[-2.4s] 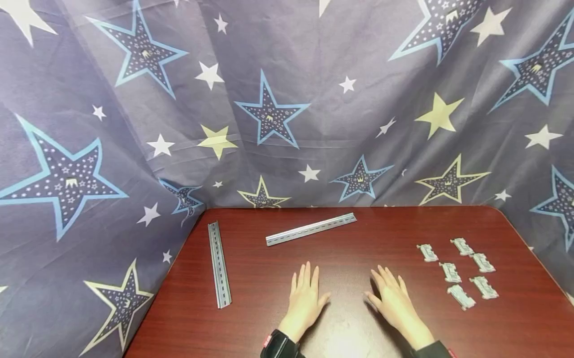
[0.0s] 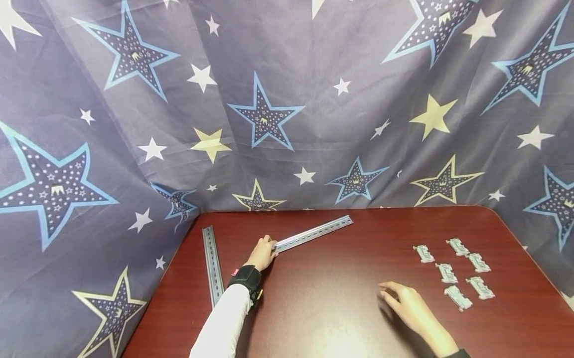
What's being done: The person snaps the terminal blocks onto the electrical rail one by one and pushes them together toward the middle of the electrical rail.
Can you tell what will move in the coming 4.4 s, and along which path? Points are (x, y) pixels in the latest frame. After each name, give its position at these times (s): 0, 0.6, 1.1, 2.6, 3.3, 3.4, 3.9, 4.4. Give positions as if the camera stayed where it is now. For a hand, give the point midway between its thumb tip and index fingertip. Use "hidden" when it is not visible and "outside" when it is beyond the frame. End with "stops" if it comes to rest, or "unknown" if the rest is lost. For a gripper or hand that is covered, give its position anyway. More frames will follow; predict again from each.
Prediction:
silver slotted DIN rail: (309, 236) (315, 243) (319, 248) (341, 267) (348, 265) (349, 265) (354, 265) (355, 266)
left hand: (267, 249) (269, 254) (272, 258) (290, 267) (298, 263) (298, 263) stops
right hand: (367, 287) (369, 288) (367, 287) (366, 265) (373, 263) stops

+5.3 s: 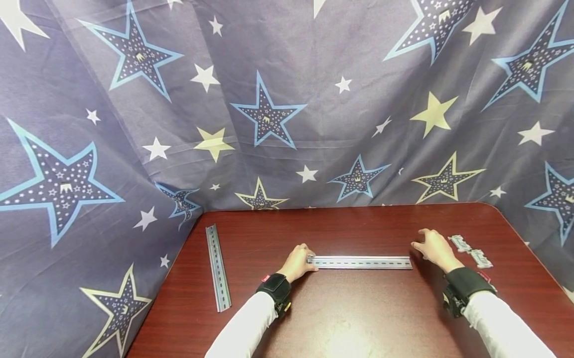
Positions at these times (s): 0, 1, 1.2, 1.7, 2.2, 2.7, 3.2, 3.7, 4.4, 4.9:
gray terminal block: hidden (422, 248) (421, 247) (419, 247) (406, 246) (389, 245) (376, 248) (363, 252) (345, 256) (337, 259)
right hand: (403, 238) (411, 250) (411, 248) (409, 247) (396, 242) (379, 241) (366, 244) (354, 249) (338, 255) (328, 257)

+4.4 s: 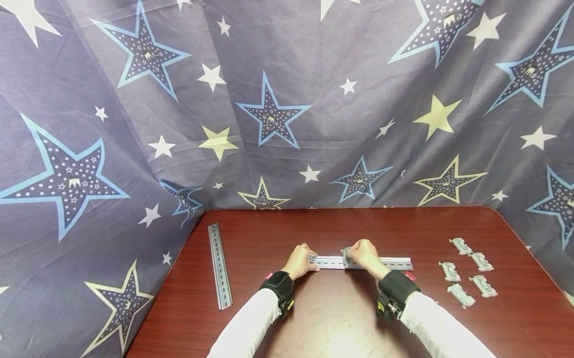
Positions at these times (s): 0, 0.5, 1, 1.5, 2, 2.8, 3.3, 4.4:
gray terminal block: (347, 257) (338, 260) (336, 261) stops
right hand: (339, 255) (330, 257) (326, 257) (325, 257) (323, 253) (320, 253) (321, 252) (381, 246)

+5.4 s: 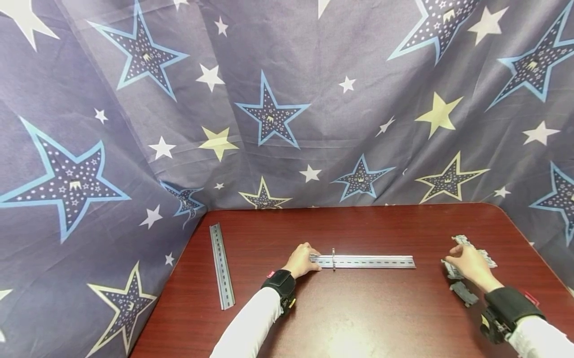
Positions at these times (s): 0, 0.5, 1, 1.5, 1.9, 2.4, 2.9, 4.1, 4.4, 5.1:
gray terminal block: (452, 270) (451, 268) (451, 267) (451, 265) (450, 265) (446, 264) (432, 259) (398, 251) (386, 250) (365, 255)
right hand: (436, 255) (438, 264) (439, 269) (438, 268) (437, 263) (434, 261) (421, 254) (388, 247) (376, 247) (356, 251)

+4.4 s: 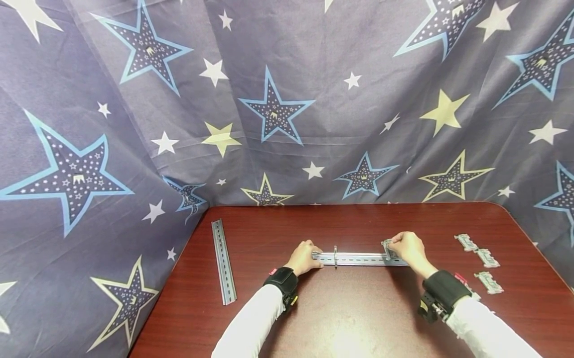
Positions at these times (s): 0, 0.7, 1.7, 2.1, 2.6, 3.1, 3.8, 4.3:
gray terminal block: (389, 249) (367, 253) (352, 258) (350, 257) (349, 257) stops
right hand: (379, 245) (359, 249) (344, 254) (341, 254) (340, 252) stops

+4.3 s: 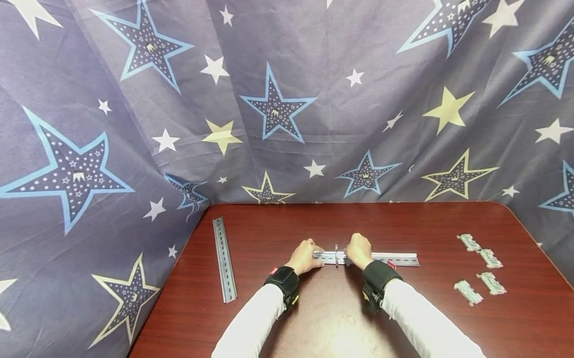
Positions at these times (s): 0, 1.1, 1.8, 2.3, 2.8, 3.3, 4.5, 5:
right hand: (338, 248) (344, 245) (372, 240) (393, 240) (420, 246) (441, 260) unknown

